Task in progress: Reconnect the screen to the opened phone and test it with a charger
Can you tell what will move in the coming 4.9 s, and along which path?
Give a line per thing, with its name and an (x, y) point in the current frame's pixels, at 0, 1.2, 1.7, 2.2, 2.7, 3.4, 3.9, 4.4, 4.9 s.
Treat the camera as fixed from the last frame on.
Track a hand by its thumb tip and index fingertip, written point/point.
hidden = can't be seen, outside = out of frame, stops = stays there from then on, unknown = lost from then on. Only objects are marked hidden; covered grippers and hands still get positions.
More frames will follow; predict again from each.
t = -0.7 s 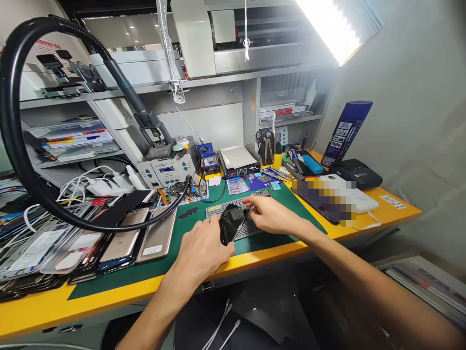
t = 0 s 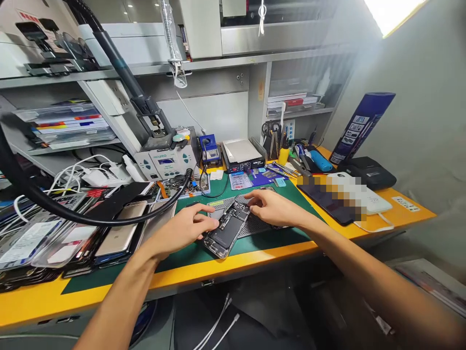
cracked black phone screen: (220, 216) (221, 211) (224, 207) stops
left hand: (222, 220)/(217, 214) (210, 215)/(214, 211) (207, 214)/(215, 212) (207, 217)/(213, 213) (207, 219)/(213, 212) (207, 219)/(213, 214) (208, 215)/(213, 213) stops
right hand: (254, 207)/(243, 200) (224, 228)/(220, 234) (223, 229)/(220, 233) (221, 229)/(223, 230) (223, 235)/(221, 242) (219, 225)/(219, 233) (219, 237)/(216, 231) (220, 225)/(217, 234) (224, 228)/(218, 232)

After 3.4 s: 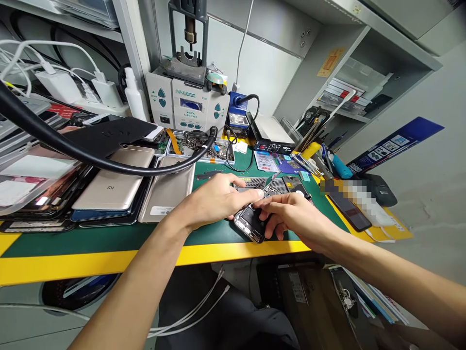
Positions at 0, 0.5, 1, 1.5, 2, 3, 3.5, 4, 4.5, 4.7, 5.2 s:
right hand: (259, 206)/(258, 215) (262, 221)/(247, 211) (260, 207)/(253, 215) (263, 211)/(252, 213) (264, 218)/(249, 207) (261, 218)/(250, 208) (264, 209)/(252, 209) (268, 204)/(260, 204) (268, 207)/(263, 209) (267, 208)/(265, 208) (271, 208)/(261, 207)

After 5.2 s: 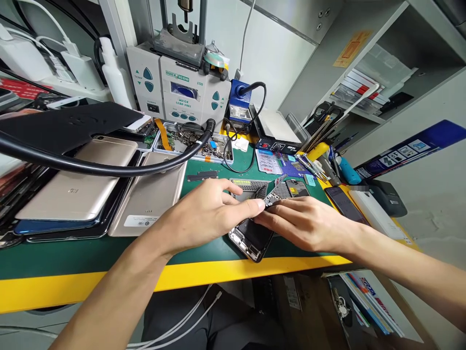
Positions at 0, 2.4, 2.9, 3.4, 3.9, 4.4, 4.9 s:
cracked black phone screen: (268, 193) hidden hidden (258, 197) stops
metal tweezers: hidden (338, 116) (401, 220) (362, 234) (317, 251) (313, 250) (312, 255)
right hand: (272, 223)/(260, 219) (344, 101)/(342, 105) (413, 210)/(408, 213) unknown

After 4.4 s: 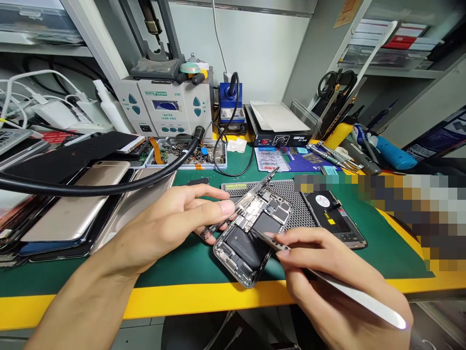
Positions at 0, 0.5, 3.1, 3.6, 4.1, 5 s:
metal tweezers: (322, 275) (320, 284) (282, 266) (364, 270) outside (396, 243)
left hand: (238, 206)/(236, 202) (230, 207)/(233, 201) (238, 200)/(230, 196) stops
right hand: (290, 266)/(280, 263) (290, 274)/(278, 266) (275, 272)/(261, 258) unknown

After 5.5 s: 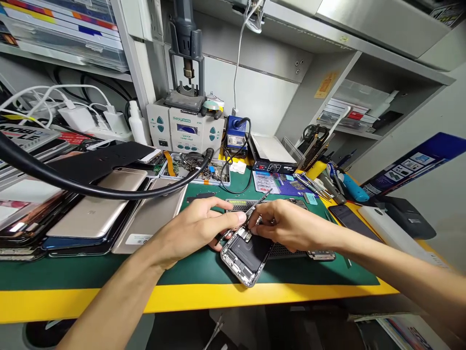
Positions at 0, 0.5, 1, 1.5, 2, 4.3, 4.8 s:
replacement screen with stickers: (312, 243) (312, 243) (312, 243) (312, 243) (312, 243) (312, 243) (316, 230)
right hand: (259, 230)/(253, 235) (257, 232)/(255, 233) (259, 235)/(255, 232) (258, 233)/(254, 232) (260, 236)/(255, 233) (366, 283)/(348, 282) (313, 246)/(325, 238)

